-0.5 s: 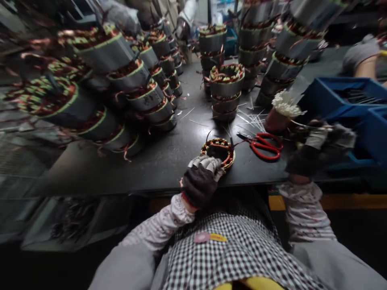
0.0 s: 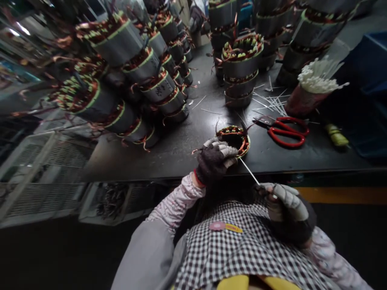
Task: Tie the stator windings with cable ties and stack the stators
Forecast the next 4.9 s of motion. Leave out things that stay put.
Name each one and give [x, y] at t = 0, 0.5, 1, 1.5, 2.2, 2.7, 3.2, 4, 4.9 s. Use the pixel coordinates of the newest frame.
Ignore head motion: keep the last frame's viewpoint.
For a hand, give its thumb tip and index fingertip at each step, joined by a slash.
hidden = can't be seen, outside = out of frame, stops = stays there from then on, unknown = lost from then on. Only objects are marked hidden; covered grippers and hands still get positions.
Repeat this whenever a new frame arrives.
white cable tie: [249, 172] [242, 161] [241, 154] [241, 153] [239, 152] [245, 162] [235, 157] hidden hidden
left hand: [236, 157]/[237, 153] [235, 150]/[234, 145] [240, 155]/[241, 151] [240, 154]/[241, 151] [238, 156]/[242, 151] [242, 159]/[243, 155] [227, 166]/[226, 152] [231, 161]/[236, 160] [238, 151]/[238, 143]
right hand: [262, 196]/[260, 190] [248, 168]/[244, 165] [242, 156]/[240, 154] [243, 158]/[241, 156] [241, 156]/[235, 156] [244, 158]/[246, 160] [239, 151]/[251, 134] [329, 94]/[336, 90] unknown

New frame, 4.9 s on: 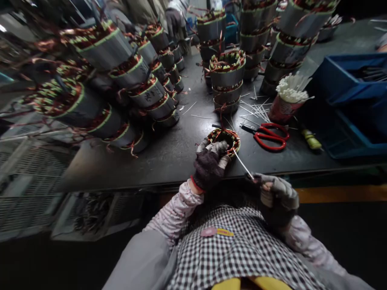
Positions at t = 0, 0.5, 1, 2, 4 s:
left hand: [227, 155]/[227, 147] [227, 148]/[227, 146] [231, 151]/[231, 150] [231, 155]/[232, 154] [224, 149]/[225, 138]

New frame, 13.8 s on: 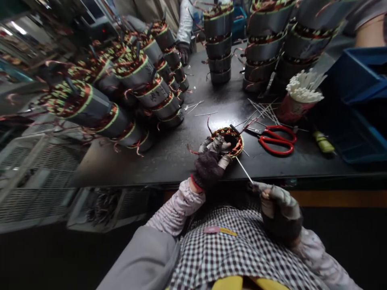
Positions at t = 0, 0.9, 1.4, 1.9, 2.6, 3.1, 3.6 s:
white cable tie: hidden [237, 151] [235, 157] [244, 141] hidden hidden hidden
left hand: [229, 155]/[227, 145] [233, 154]/[234, 152] [235, 158]/[233, 150] [225, 163]/[219, 148] [222, 163]/[234, 162] [233, 153]/[235, 148] [218, 134]/[219, 121]

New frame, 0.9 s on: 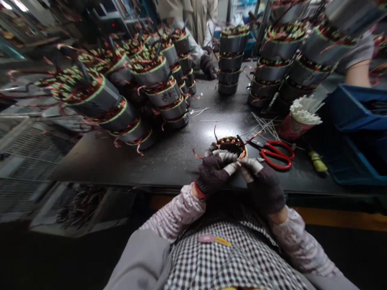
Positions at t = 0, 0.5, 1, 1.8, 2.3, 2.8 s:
copper-wound stator: [230, 151] [231, 153] [236, 157] [232, 157] stops
white cable tie: [239, 162] [237, 167] [245, 153] hidden hidden hidden
left hand: [235, 164]/[237, 162] [236, 168]/[236, 160] [227, 172]/[223, 156] [225, 172]/[237, 172] [236, 163]/[238, 158] [221, 143]/[224, 131]
right hand: [239, 165]/[234, 161] [239, 174]/[237, 174] [253, 158]/[254, 144] [306, 127]/[311, 129] [309, 120]/[308, 121] [260, 201]/[257, 196]

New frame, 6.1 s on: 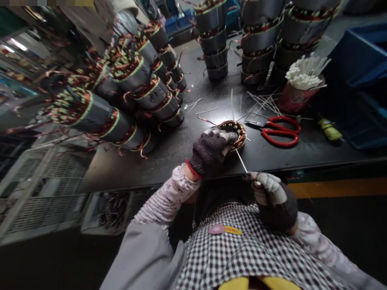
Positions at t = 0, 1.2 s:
white cable tie: [242, 162] [238, 148]
right hand: [250, 187]/[247, 179] [236, 147]/[234, 146]

